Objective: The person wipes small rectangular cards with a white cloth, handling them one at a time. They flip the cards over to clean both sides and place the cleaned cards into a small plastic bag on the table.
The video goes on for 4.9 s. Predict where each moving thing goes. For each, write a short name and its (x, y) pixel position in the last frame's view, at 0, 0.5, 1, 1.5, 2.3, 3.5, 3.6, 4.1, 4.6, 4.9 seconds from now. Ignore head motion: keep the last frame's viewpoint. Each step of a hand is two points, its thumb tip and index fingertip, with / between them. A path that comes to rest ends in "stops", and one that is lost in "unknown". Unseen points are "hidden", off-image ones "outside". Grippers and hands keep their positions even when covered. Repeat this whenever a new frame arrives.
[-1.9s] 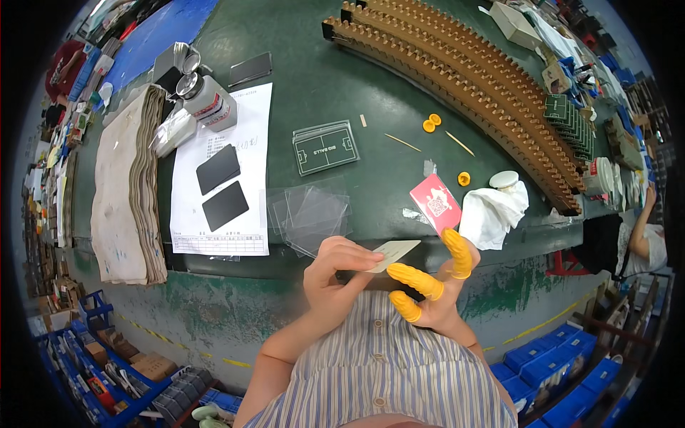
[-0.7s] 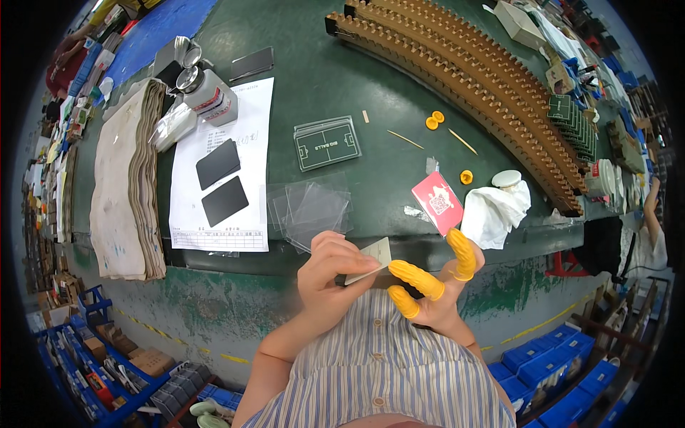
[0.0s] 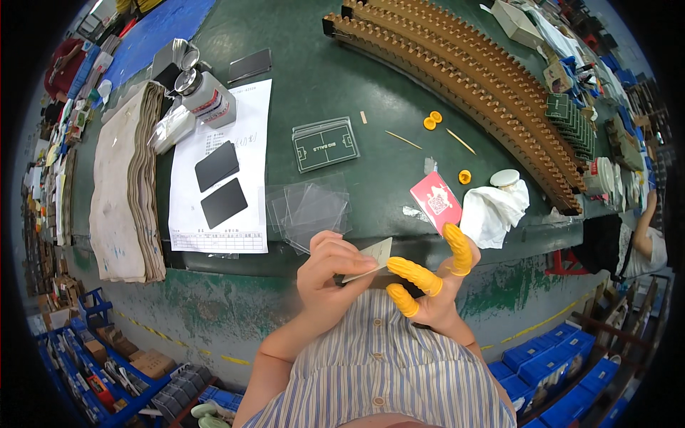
left hand: (373, 270)/(367, 270) (368, 267)/(363, 270) (366, 267)/(356, 271) (367, 269)/(356, 273) (360, 268)/(345, 271) (371, 266)/(367, 264) (370, 266)/(366, 264) (375, 271)/(342, 223) (382, 274)/(341, 216) (376, 272)/(362, 218)
right hand: (387, 288)/(393, 263) (380, 297)/(382, 271) (389, 287)/(394, 260) (372, 300)/(375, 276) (389, 283)/(394, 260) (396, 273)/(396, 258) (397, 273)/(399, 257) (397, 285)/(439, 250) (380, 292)/(399, 239) (410, 274)/(494, 222)

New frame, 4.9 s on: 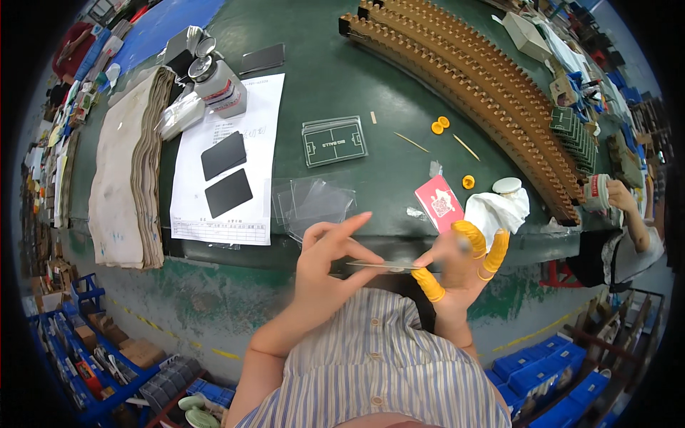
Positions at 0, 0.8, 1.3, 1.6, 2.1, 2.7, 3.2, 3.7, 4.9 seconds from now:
left hand: (377, 270)/(368, 215) (390, 286)/(377, 239) (379, 274)/(367, 237) (381, 274)/(362, 234) (379, 274)/(358, 237) (382, 276)/(363, 245) (373, 276)/(361, 246) (383, 274)/(357, 235) (378, 276)/(354, 245)
right hand: (411, 273)/(496, 225) (396, 287)/(436, 241) (397, 290)/(399, 281) (400, 285)/(401, 273) (392, 290)/(392, 276) (392, 289)/(391, 281) (389, 290)/(389, 281) (455, 291)/(414, 252) (387, 304)/(385, 278)

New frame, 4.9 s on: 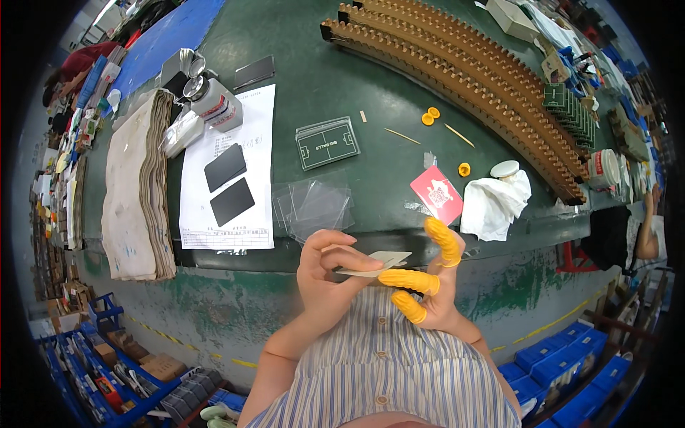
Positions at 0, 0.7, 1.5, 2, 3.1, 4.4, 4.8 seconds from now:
green and cream soccer-field card: (377, 263) (374, 266) (374, 268) (384, 266) (389, 235) (400, 264) (402, 273)
white wiping cloth: (490, 208) (490, 208) (490, 208) (490, 208) (492, 208) (467, 222) (438, 243)
left hand: (378, 270)/(350, 240) (375, 270)/(342, 236) (362, 261)/(330, 238) (380, 271)/(348, 234) (394, 233)/(377, 192) (402, 270)/(398, 213) (410, 276)/(405, 229)
right hand: (388, 297)/(384, 271) (394, 294)/(403, 260) (396, 278)/(456, 230) (404, 273)/(486, 222) (514, 183)/(514, 170) (460, 230)/(462, 217) (444, 254)/(441, 248)

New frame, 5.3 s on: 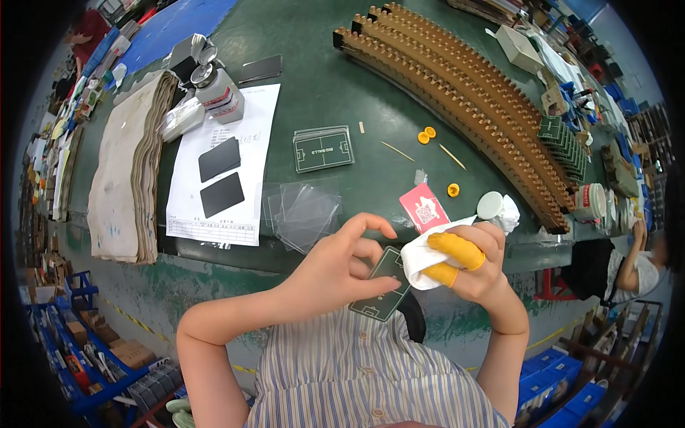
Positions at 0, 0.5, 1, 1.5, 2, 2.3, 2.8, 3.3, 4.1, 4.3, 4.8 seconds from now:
green and cream soccer-field card: (383, 284) (383, 282) (394, 277) (382, 262) (377, 259) (377, 251) (373, 249) (372, 253) (406, 254) (405, 241) (400, 256)
white wiping cloth: (428, 256) (439, 261) (463, 258) (448, 270) (441, 281) (464, 258) (462, 240) (437, 259) (454, 282) (470, 256) (468, 250)
left hand: (391, 287)/(386, 243) (389, 281)/(384, 241) (392, 278)/(389, 245) (365, 267)/(383, 262) (359, 268)/(381, 262) (366, 258)/(363, 241) (372, 254)/(351, 229) (370, 258)/(360, 228) (388, 260)/(383, 218) (389, 247)/(382, 218) (385, 250)/(380, 233)
right hand: (428, 267)/(426, 264) (437, 269)/(437, 262) (443, 261)/(456, 248) (431, 281)/(439, 271) (427, 292)/(429, 283) (445, 265)/(447, 254) (430, 263)/(442, 228) (395, 274)/(409, 246) (408, 281)/(434, 262) (445, 280)/(457, 242) (456, 258)/(462, 235)

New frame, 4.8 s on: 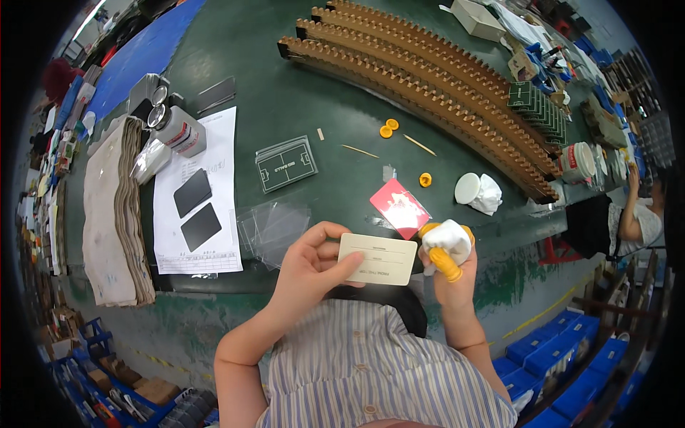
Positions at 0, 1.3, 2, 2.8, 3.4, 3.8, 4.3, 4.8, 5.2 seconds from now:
green and cream soccer-field card: (377, 260) (379, 282) (382, 286) (381, 281) (363, 265) (358, 257) (366, 258) (370, 252) (361, 253)
white wiping cloth: (447, 242) (400, 235) (416, 224) (396, 238) (425, 242) (438, 238) (442, 235) (443, 231) (445, 222)
left hand: (359, 257)/(353, 240) (371, 280)/(362, 226) (373, 281)/(366, 233) (372, 278)/(363, 228) (350, 260)/(333, 219) (343, 254)/(331, 219) (352, 252)/(346, 221) (361, 259)/(361, 233) (351, 260)/(352, 236)
right hand: (438, 250)/(441, 225) (410, 247)/(398, 234) (407, 239)/(408, 216) (405, 264)/(401, 254) (421, 265)/(428, 265) (435, 251)/(437, 246) (439, 236)/(440, 214) (456, 226)/(449, 204) (438, 228)/(451, 199)

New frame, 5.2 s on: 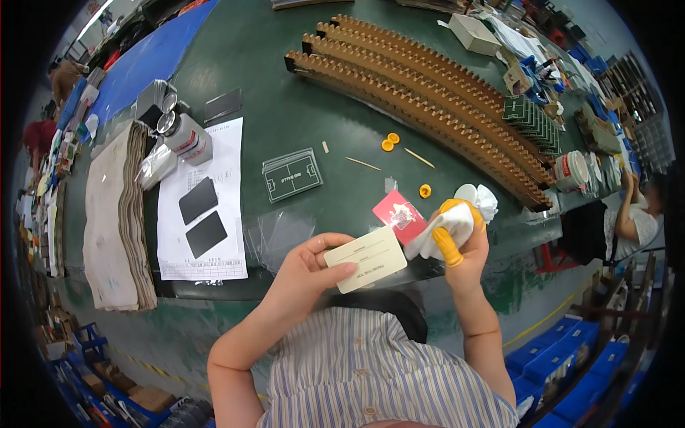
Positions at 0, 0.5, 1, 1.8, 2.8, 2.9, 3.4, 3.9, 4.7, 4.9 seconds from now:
green and cream soccer-field card: (365, 260) (370, 274) (369, 277) (368, 270) (367, 250) (368, 247) (368, 220) (365, 219) (380, 238) (372, 241)
white wiping cloth: (445, 230) (425, 238) (434, 239) (439, 230) (451, 227) (454, 225) (457, 224) (445, 219) (432, 214) (425, 216)
left hand: (356, 267)/(356, 245) (361, 281)/(365, 243) (360, 284)/(362, 243) (362, 279)/(363, 239) (361, 260)/(354, 220) (362, 257)/(354, 219) (362, 230)/(346, 186) (338, 240)/(343, 211) (338, 238)/(333, 202) (361, 246)/(357, 223)
right hand: (438, 236)/(451, 209) (420, 258)/(419, 251) (428, 258)/(428, 255) (433, 237)/(431, 226) (445, 230)/(442, 214) (450, 229)/(447, 211) (454, 230)/(451, 210) (447, 225)/(437, 199) (403, 235)/(423, 192) (401, 238)/(419, 194)

